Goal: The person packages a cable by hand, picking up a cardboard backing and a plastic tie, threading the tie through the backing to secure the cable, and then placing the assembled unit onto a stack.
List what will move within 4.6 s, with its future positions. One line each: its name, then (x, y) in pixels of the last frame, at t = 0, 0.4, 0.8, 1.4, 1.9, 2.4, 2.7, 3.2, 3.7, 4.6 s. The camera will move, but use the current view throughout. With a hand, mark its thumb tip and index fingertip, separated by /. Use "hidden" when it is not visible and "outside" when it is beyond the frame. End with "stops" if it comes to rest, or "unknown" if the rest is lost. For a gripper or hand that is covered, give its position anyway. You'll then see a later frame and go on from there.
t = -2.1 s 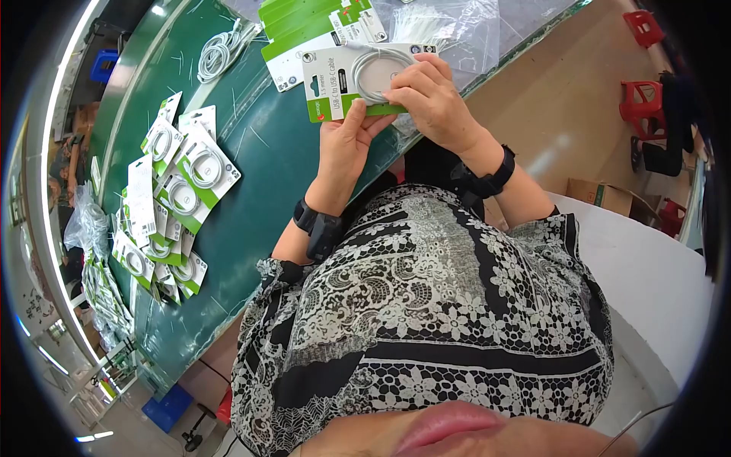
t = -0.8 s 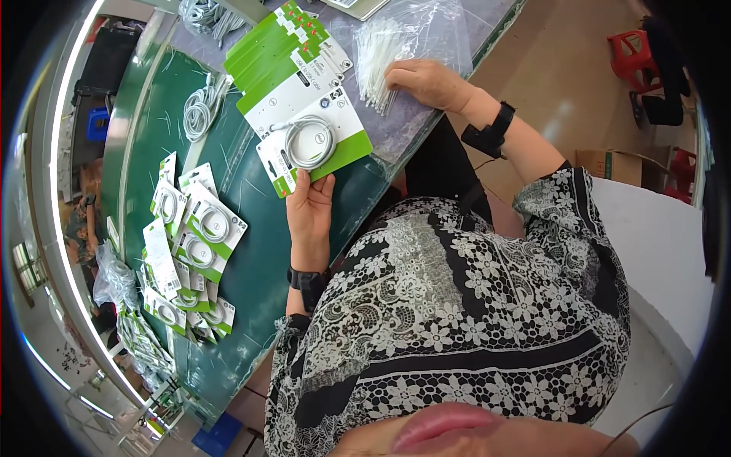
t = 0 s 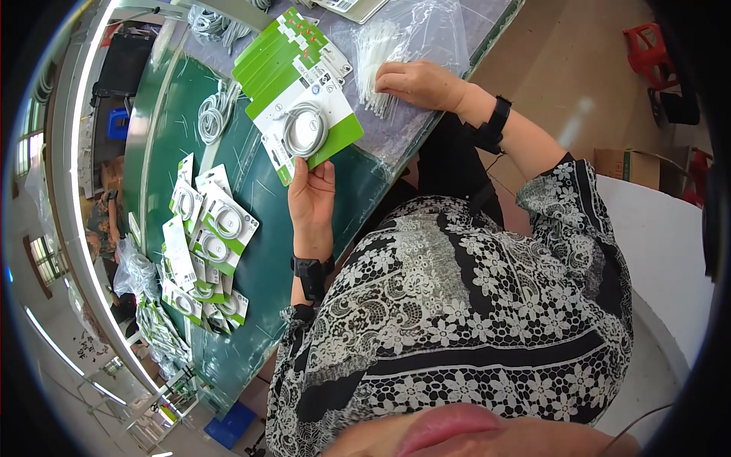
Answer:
green and white cardboard backing card: (311, 129) (311, 131) (290, 94) (233, 129) (279, 93) (312, 85) (294, 96) (293, 103) (302, 110) (305, 109)
coiled white cable: (305, 129) (306, 131) (281, 108) (274, 108) (267, 108) (312, 79) (302, 85) (305, 90) (312, 100) (316, 100)
white plastic zip tie: hidden hidden (345, 111) (268, 159) (302, 125) (330, 102) (314, 111) hidden hidden (323, 138)
left hand: (294, 159)/(298, 144) (295, 161)/(299, 147) (282, 140)/(290, 126) (267, 152)/(263, 141) (272, 142)/(284, 121) (297, 121)/(316, 101) (294, 125)/(301, 104) (296, 130)/(296, 109) (313, 136)/(313, 118) (306, 139)/(307, 120)
right hand: (386, 91)/(384, 87) (387, 87)/(385, 86) (347, 108)/(341, 107) (291, 151)/(278, 146) (300, 144)/(288, 140) (356, 97)/(342, 87) (367, 51)/(359, 30) (339, 101)/(316, 107) (336, 122)/(321, 126) (343, 147)/(328, 149)

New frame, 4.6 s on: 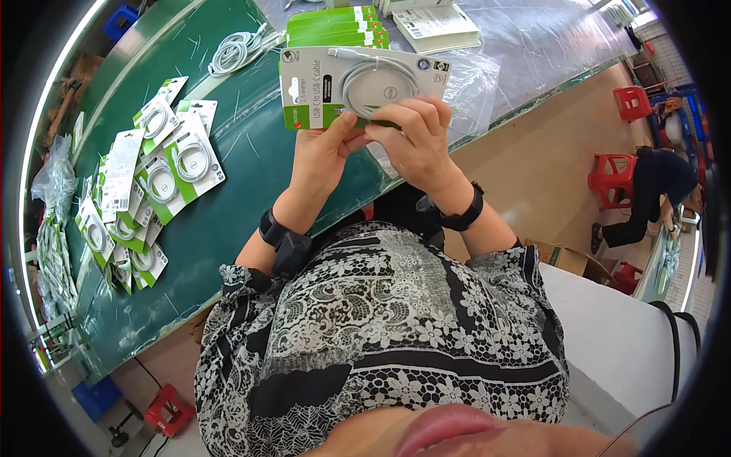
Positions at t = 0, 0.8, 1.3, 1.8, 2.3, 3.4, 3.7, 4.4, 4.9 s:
coiled white cable: (379, 88) (380, 85) (387, 94) (386, 98) (365, 92) (388, 89) (383, 90) (391, 97) (391, 97)
white plastic zip tie: (368, 121) (371, 128) (373, 132) (362, 132) (352, 133) hidden hidden hidden hidden
left hand: (346, 114)/(353, 100) (344, 105)/(347, 81) (350, 106)/(362, 95) (342, 102)/(365, 94) (335, 98)/(356, 89) (362, 118)/(373, 97) (361, 114)/(368, 97) (348, 115)/(368, 100) (362, 126)/(370, 108)
right hand: (377, 138)/(370, 132) (404, 128)/(407, 107) (386, 128)/(385, 96) (400, 132)/(383, 124) (401, 139)/(394, 137) (390, 116)/(389, 103) (391, 119)/(383, 112) (402, 136)/(393, 134) (403, 135)/(393, 132)

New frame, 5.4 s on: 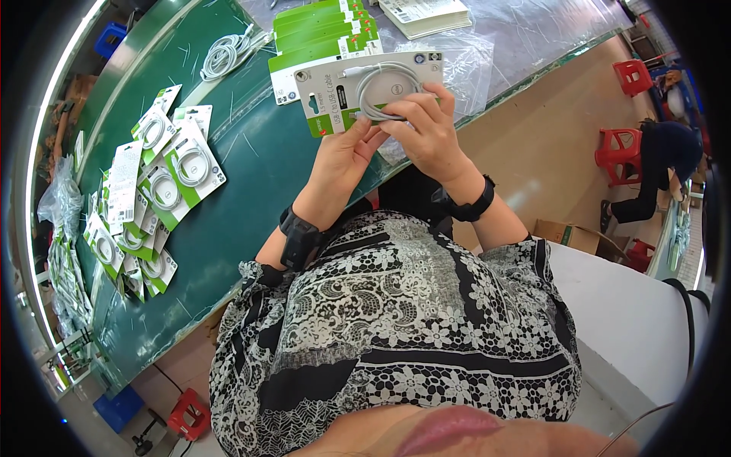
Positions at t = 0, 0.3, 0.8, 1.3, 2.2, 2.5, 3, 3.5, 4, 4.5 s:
green and white cardboard backing card: (370, 91) (379, 94) (413, 132) (376, 95) (396, 118) (389, 120) (388, 124) (387, 124) (384, 124) (323, 41)
coiled white cable: (388, 91) (402, 97) hidden hidden hidden hidden hidden hidden hidden (351, 42)
left hand: (363, 116)/(365, 98) (366, 115)/(363, 94) (375, 139)/(391, 114) (353, 113)/(354, 79) (357, 119)/(372, 90) (353, 121)/(371, 92) (351, 124)/(371, 95) (350, 123)/(368, 95) (351, 127)/(373, 98) (321, 73)/(314, 50)
right hand: (396, 129)/(390, 127) (399, 132)/(393, 128) (392, 140)/(389, 125) (375, 113)/(368, 102) (379, 138)/(367, 110) (380, 140)/(365, 115) (386, 152)/(372, 132) (398, 145)/(386, 129) (399, 148)/(390, 135) (379, 85)/(387, 69)

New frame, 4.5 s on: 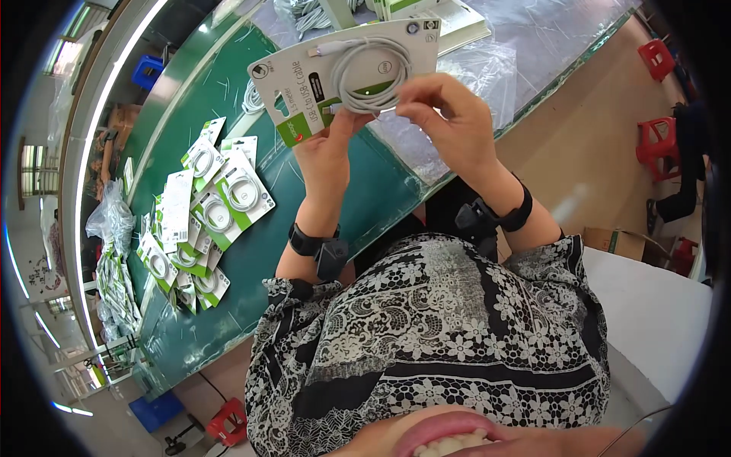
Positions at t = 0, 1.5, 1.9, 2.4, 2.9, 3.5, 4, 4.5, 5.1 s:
green and white cardboard backing card: (345, 78) (405, 128) (371, 94) (396, 102) (389, 92) (392, 94) (399, 105) (350, 92) (360, 89)
coiled white cable: (371, 75) hidden (384, 91) (401, 103) (403, 92) (407, 96) (410, 110) (367, 98) (375, 97)
white plastic zip tie: (380, 117) (360, 60) (387, 130) (410, 133) (403, 117) hidden hidden hidden hidden
left hand: (348, 108)/(339, 86) (386, 135)/(378, 117) (357, 126)/(365, 105) (370, 134)/(387, 116) (387, 121)/(391, 105) (401, 117)/(397, 101) (395, 129)/(397, 111) (348, 107)/(350, 94) (371, 114)/(353, 96)
right hand: (400, 115)/(404, 99) (402, 122)/(400, 108) (455, 95)/(461, 71) (414, 116)/(411, 87) (425, 90)/(450, 56) (434, 96)/(465, 55) (405, 129)/(403, 90) (423, 76)/(424, 50) (384, 96)/(392, 70)

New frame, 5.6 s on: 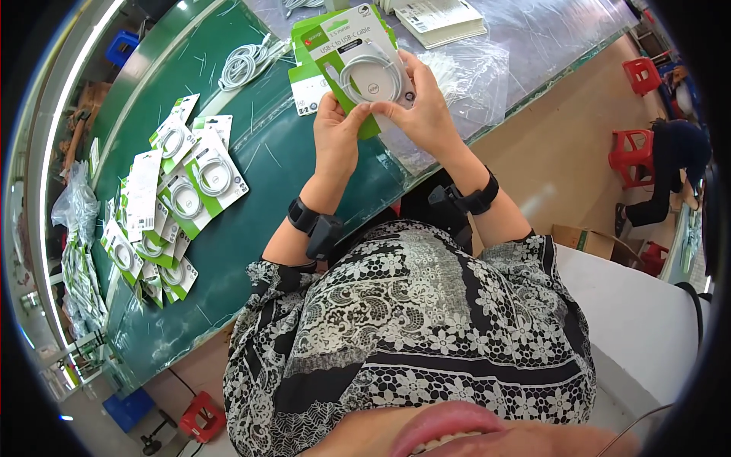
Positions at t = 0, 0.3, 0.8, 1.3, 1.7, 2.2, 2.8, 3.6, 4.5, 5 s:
green and white cardboard backing card: (363, 71) (365, 74) (346, 87) (360, 99) (355, 73) (352, 75) (351, 73) (348, 76) (367, 56) (385, 58)
coiled white cable: (370, 79) (373, 85) (341, 86) (355, 97) (351, 91) (345, 83) (337, 71) (334, 74) (380, 69) (399, 76)
white plastic zip tie: hidden hidden hidden (422, 118) (389, 99) (361, 110) (363, 112) (359, 116) (409, 92) (408, 96)
left hand: (366, 103)/(354, 89) (367, 105)/(357, 90) (329, 103)/(332, 87) (348, 117)/(353, 101) (350, 104)/(363, 97) (345, 108)/(360, 98) (341, 108)/(358, 97) (338, 110)/(355, 98) (379, 93)/(360, 68) (377, 103)/(375, 75)
right hand: (380, 99)/(400, 57) (380, 113)/(399, 62) (448, 120)/(447, 112) (433, 117)/(431, 112) (411, 105)/(411, 100) (390, 114)/(385, 107) (387, 114)/(380, 109) (387, 121)/(378, 113) (436, 94)/(442, 66) (403, 110)/(400, 88)

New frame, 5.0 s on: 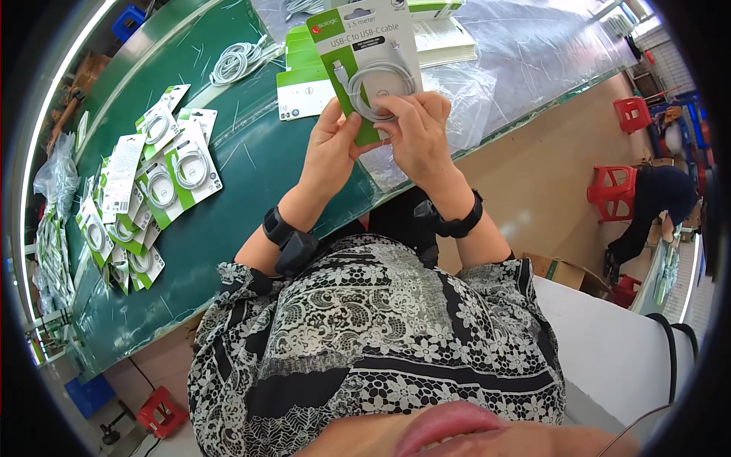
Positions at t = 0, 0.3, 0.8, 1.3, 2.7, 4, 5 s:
green and white cardboard backing card: (370, 71) (367, 77) (353, 74) (450, 149) (455, 189) (360, 65) (353, 67)
coiled white cable: (380, 90) (377, 91) (368, 89) hidden hidden (373, 79) (366, 78)
white plastic zip tie: hidden hidden hidden (385, 108) (377, 131) hidden hidden
white plastic zip tie: (387, 110) (387, 113) (386, 118) hidden hidden (430, 113) (386, 104)
left hand: (356, 114)/(359, 86) (356, 112)/(359, 91) (361, 111)/(354, 93) (388, 135)/(402, 120) (394, 152)/(410, 141) (364, 102)/(362, 82) (358, 102)/(352, 82)
right hand: (380, 123)/(379, 102) (376, 123)/(374, 109) (393, 132)/(385, 128) (424, 133)/(394, 105) (509, 263)/(511, 213) (430, 114)/(429, 106) (396, 112)/(394, 103)

